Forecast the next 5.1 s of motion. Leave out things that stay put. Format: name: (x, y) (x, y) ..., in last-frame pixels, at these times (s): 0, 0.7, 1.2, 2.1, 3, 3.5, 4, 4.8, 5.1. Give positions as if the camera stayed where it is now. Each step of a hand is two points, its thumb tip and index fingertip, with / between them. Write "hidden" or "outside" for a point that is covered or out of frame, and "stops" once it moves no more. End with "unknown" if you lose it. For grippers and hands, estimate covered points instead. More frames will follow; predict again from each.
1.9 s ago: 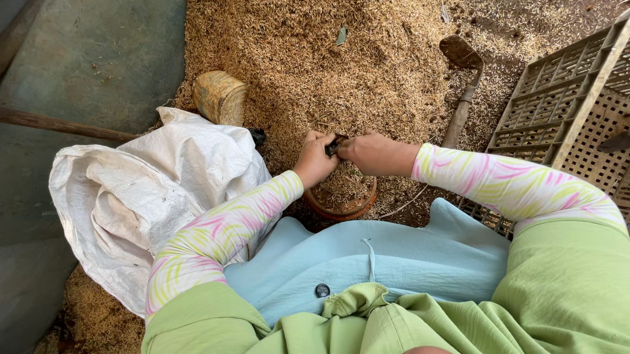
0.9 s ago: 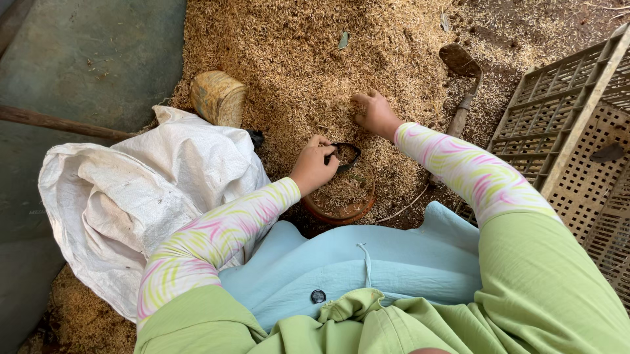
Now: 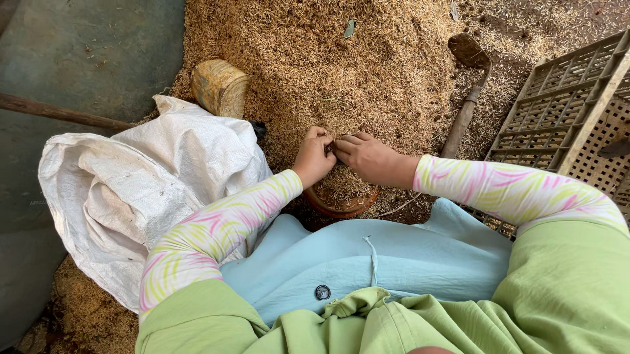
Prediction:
small black plastic seedling bag: (336, 149) (347, 157) (342, 159) (343, 155) (340, 159) stops
right hand: (351, 163)/(336, 148) (350, 94)/(349, 77) (362, 104)/(356, 98) (356, 139)/(358, 119) (346, 160)/(342, 152) (357, 131)/(359, 128) (360, 116)/(360, 108) (368, 124)/(362, 116) (347, 156)/(338, 138)

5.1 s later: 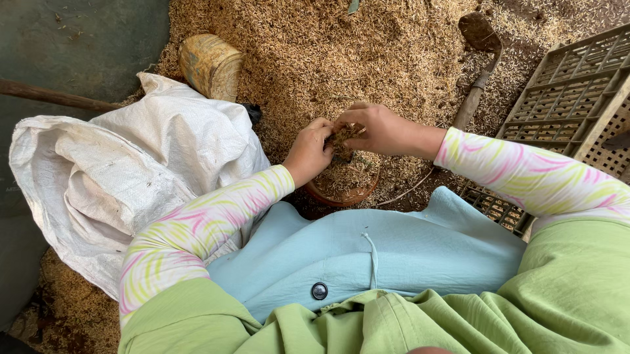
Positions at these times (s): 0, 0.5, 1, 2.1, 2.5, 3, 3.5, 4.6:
left hand: (328, 147)/(335, 134) (330, 145)/(338, 133) (328, 150)/(331, 138) (332, 168)/(341, 161) (331, 171)/(335, 159) (325, 164)/(326, 159) (334, 142)/(329, 121) (327, 143)/(321, 147)
right hand: (347, 144)/(338, 125) (356, 153)/(343, 144) (366, 100)/(355, 106) (483, 54)/(489, 39) (365, 127)/(359, 125) (344, 151)/(336, 151) (349, 97)/(345, 66) (360, 153)/(343, 146)

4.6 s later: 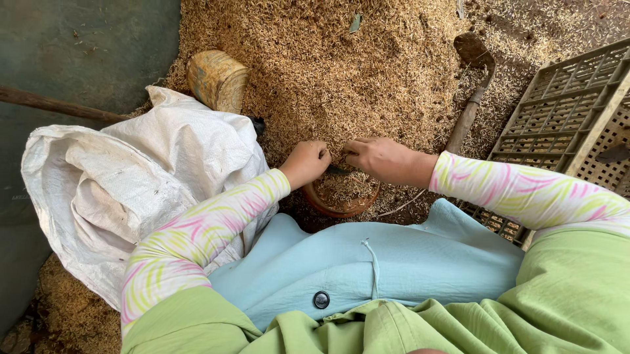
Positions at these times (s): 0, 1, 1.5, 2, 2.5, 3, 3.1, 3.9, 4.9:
left hand: (329, 155)/(323, 159) (336, 182)/(346, 160) (333, 171)/(335, 187) (331, 172)/(332, 188) (328, 190)/(324, 194) (327, 159)/(316, 163) (328, 152)/(317, 150) (325, 155)/(319, 156) (324, 162)/(324, 173)
right hand: (361, 165)/(344, 158) (362, 120)/(356, 110) (345, 161)/(333, 153) (345, 158)/(332, 156) (329, 110)/(324, 102) (342, 150)/(330, 141) (344, 158)/(335, 151) (353, 177)/(333, 170) (350, 166)/(330, 159)

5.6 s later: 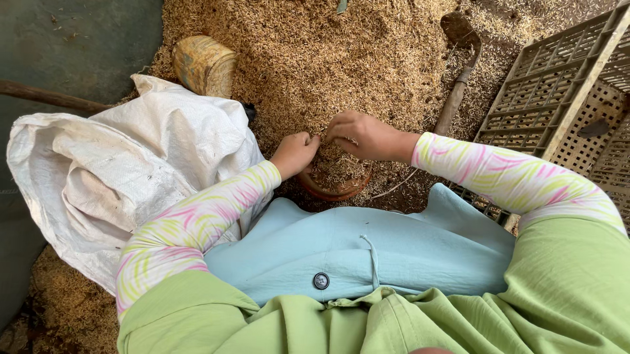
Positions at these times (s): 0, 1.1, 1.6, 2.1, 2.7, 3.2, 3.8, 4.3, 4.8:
small black plastic seedling bag: (331, 153) (443, 116) (563, 199) (553, 201) (536, 203) (536, 203) (535, 202) (533, 224) (536, 226)
left hand: (321, 135)/(309, 149) (434, 108)/(416, 128) (501, 172)/(477, 171) (451, 211)/(470, 191) (443, 214)/(465, 203) (443, 213)/(461, 203) (443, 213)/(462, 203) (444, 212)/(463, 202) (448, 214)/(468, 204)
right hand: (336, 142)/(327, 139) (463, 114)/(464, 118) (585, 199)/(574, 197) (567, 206)/(560, 208) (520, 211)/(512, 216) (515, 209)/(511, 212) (545, 208)/(543, 213) (535, 228)/(540, 239) (550, 221)/(540, 202)

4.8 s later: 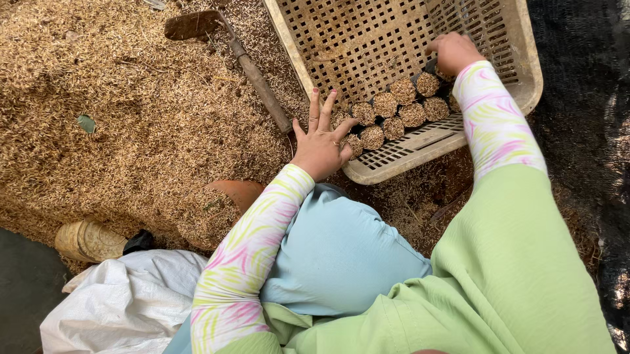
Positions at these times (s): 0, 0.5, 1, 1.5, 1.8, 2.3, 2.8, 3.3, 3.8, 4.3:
small black plastic seedling bag: (439, 68) (437, 68) (425, 82) hidden hidden hidden hidden hidden hidden hidden
small black plastic seedling bag: (139, 242) (139, 242) (139, 242) (140, 223) (141, 213) (142, 196) (159, 167) (154, 166) (162, 165) (170, 165)
left hand: (346, 147)/(355, 122) (347, 149)/(355, 126) (278, 149)/(277, 138) (159, 222)/(160, 218) (156, 208)/(158, 205) (148, 195)/(144, 199) (184, 165)/(172, 171) (174, 159)/(171, 164) (172, 162)/(163, 170) (181, 170)/(166, 166)
right hand: (443, 54)/(423, 46) (441, 69)/(429, 64) (428, 76)/(416, 63) (254, 78)/(234, 83) (217, 146)/(210, 155) (201, 148)/(197, 149) (182, 172)/(172, 154) (174, 170)/(168, 156) (180, 153)/(171, 147) (180, 156)/(168, 142)

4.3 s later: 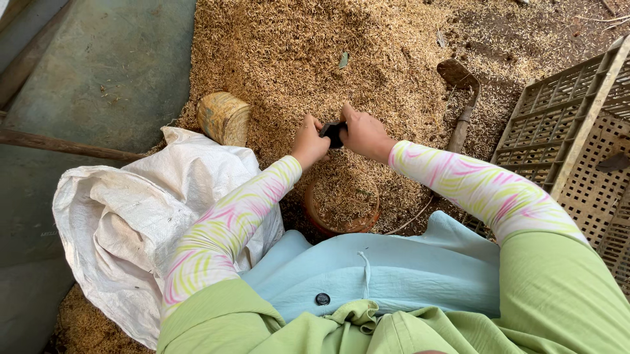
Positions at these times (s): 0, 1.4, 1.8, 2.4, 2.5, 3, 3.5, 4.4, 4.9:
small black plastic seedling bag: (334, 134) (356, 193) (346, 204) (343, 198) (341, 196) (337, 201) (337, 198) (342, 172) (345, 171)
left hand: (324, 141)/(318, 129) (343, 192)/(344, 187) (333, 205)/(333, 200) (331, 205)/(343, 200) (328, 205)/(343, 197) (325, 206)/(336, 199) (326, 199)/(333, 191) (330, 174)/(338, 162) (330, 163)/(339, 158)
right hand: (341, 134)/(346, 118) (341, 119)/(342, 95) unknown

